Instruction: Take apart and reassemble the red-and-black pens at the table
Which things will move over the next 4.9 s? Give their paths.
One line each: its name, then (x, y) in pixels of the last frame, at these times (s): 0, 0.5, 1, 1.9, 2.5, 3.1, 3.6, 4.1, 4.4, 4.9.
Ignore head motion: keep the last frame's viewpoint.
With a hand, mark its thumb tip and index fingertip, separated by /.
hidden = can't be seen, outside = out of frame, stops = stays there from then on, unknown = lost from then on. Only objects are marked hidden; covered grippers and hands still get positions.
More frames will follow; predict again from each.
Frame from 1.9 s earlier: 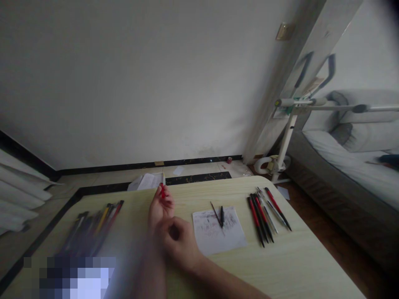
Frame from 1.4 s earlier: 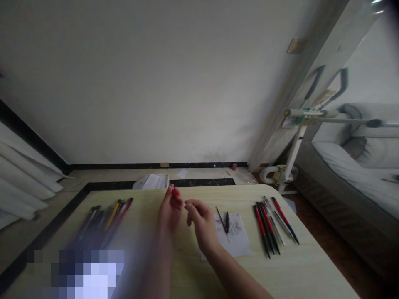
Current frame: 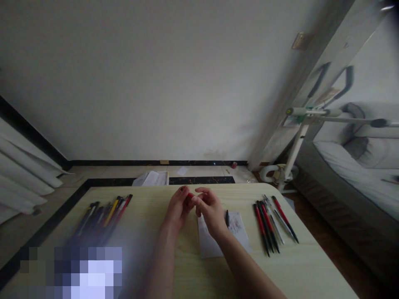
red pen barrel: (190, 196) (192, 199) (198, 198) (205, 193) (207, 191) (207, 189) (205, 190) (209, 191) (198, 183) (195, 182)
left hand: (189, 189)/(189, 190) (191, 190)/(191, 190) (198, 194)/(197, 199) (197, 193)/(200, 204) (199, 195)/(200, 207) (200, 195)/(198, 206) (196, 194)/(190, 207) (200, 196)/(203, 199) (193, 191)/(196, 192) (190, 190)/(193, 190)
right hand: (195, 198)/(197, 192) (192, 203)/(190, 198) (204, 194)/(203, 191) (206, 191)/(207, 183) (203, 192)/(202, 195) (200, 194)/(203, 198) (203, 193)/(201, 190) (212, 194)/(210, 194) (222, 206)/(223, 209) (221, 212)/(222, 212)

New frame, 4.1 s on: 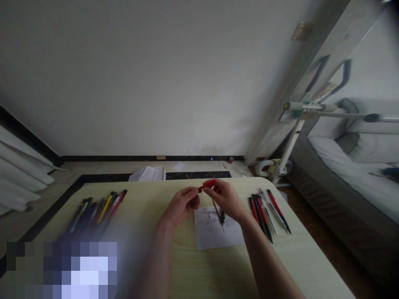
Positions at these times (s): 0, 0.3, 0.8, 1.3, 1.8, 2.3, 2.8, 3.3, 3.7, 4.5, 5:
red pen barrel: (205, 186) (194, 178) (191, 177) (190, 176) (185, 180) (187, 177) (179, 173) (171, 175) (170, 177) (173, 182) (175, 184)
thin pen ink refill: (217, 212) (217, 212) (218, 216) (220, 220) (211, 207) (209, 189) (199, 189) (191, 210) (186, 212) (192, 205) (192, 204)
left hand: (197, 190)/(199, 193) (189, 186)/(192, 186) (186, 185)/(190, 185) (185, 185)/(189, 185) (182, 184)/(184, 187) (183, 184)/(186, 184) (176, 183)/(177, 182) (170, 182)/(170, 182) (168, 182)/(168, 185) (173, 181)/(174, 180) (176, 181)/(176, 181)
right hand: (208, 188)/(206, 188) (218, 200)/(220, 203) (217, 206)/(218, 206) (215, 207)/(217, 206) (212, 201)/(211, 204) (211, 187)/(210, 183) (200, 185)/(199, 187) (189, 199)/(186, 202) (182, 204)/(182, 208) (188, 197)/(189, 201) (189, 196)/(189, 200)

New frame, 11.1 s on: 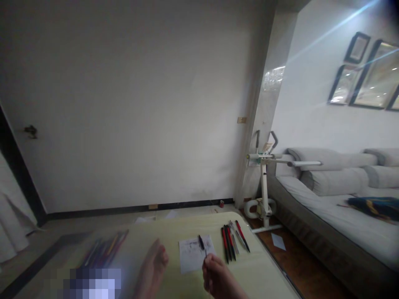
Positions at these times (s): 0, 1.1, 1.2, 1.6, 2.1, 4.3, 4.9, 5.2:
thin pen ink refill: (206, 259) outside outside outside outside outside outside outside
left hand: (161, 246)/(160, 244) outside/(157, 296) outside/(157, 296) outside/(157, 297) outside outside stops
right hand: (207, 261)/(209, 267) outside outside outside outside outside outside outside

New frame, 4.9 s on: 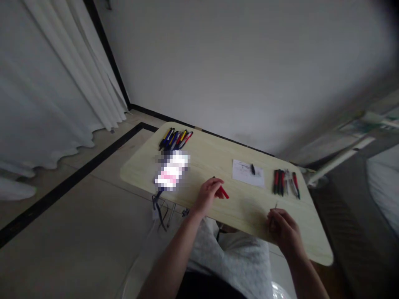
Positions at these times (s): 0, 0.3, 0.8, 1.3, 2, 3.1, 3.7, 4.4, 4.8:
red pen barrel: (222, 189) (222, 189) (220, 186) (223, 186) (224, 187) (221, 192) (221, 198) (220, 203) (220, 205)
thin pen ink refill: (274, 212) (273, 214) (275, 216) (273, 213) (275, 215) (278, 225) (282, 235) (272, 238) (272, 241)
left hand: (221, 184)/(223, 183) (222, 184)/(223, 182) (221, 182)/(221, 179) (222, 185)/(222, 181) (224, 185)/(224, 180) (222, 189)/(223, 185) (221, 196)/(222, 190) (220, 200)/(220, 194) (222, 202)/(221, 197)
right hand: (273, 214)/(273, 215) (275, 213)/(273, 217) (278, 214)/(274, 215) (275, 213)/(271, 215) (277, 214)/(273, 215) (281, 224)/(277, 225) (284, 235)/(279, 236) (273, 240)/(271, 242) (273, 245)/(271, 249)

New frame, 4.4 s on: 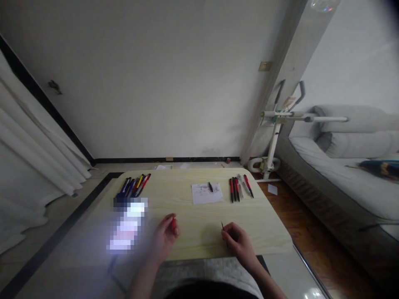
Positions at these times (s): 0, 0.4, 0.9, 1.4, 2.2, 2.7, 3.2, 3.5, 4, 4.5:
red pen barrel: (174, 223) (174, 225) (176, 218) (178, 184) (179, 177) (180, 177) (180, 177) (181, 176) (189, 177) (192, 184)
thin pen ink refill: (223, 231) (224, 234) (224, 229) (200, 187) (195, 177) stops
left hand: (173, 220)/(173, 215) (174, 222)/(175, 217) (176, 215)/(175, 210) (179, 184)/(179, 182) (178, 174)/(175, 171) (178, 175)/(176, 175) (178, 174)/(177, 175) (179, 174)/(176, 173) (186, 176)/(183, 180) (195, 179)/(198, 180)
right hand: (223, 232)/(224, 236) (223, 237)/(225, 242) (223, 229)/(225, 235) (198, 186)/(199, 191) (196, 174)/(197, 177) (199, 172)/(200, 176) (199, 172)/(200, 176) (197, 173)/(198, 175) stops

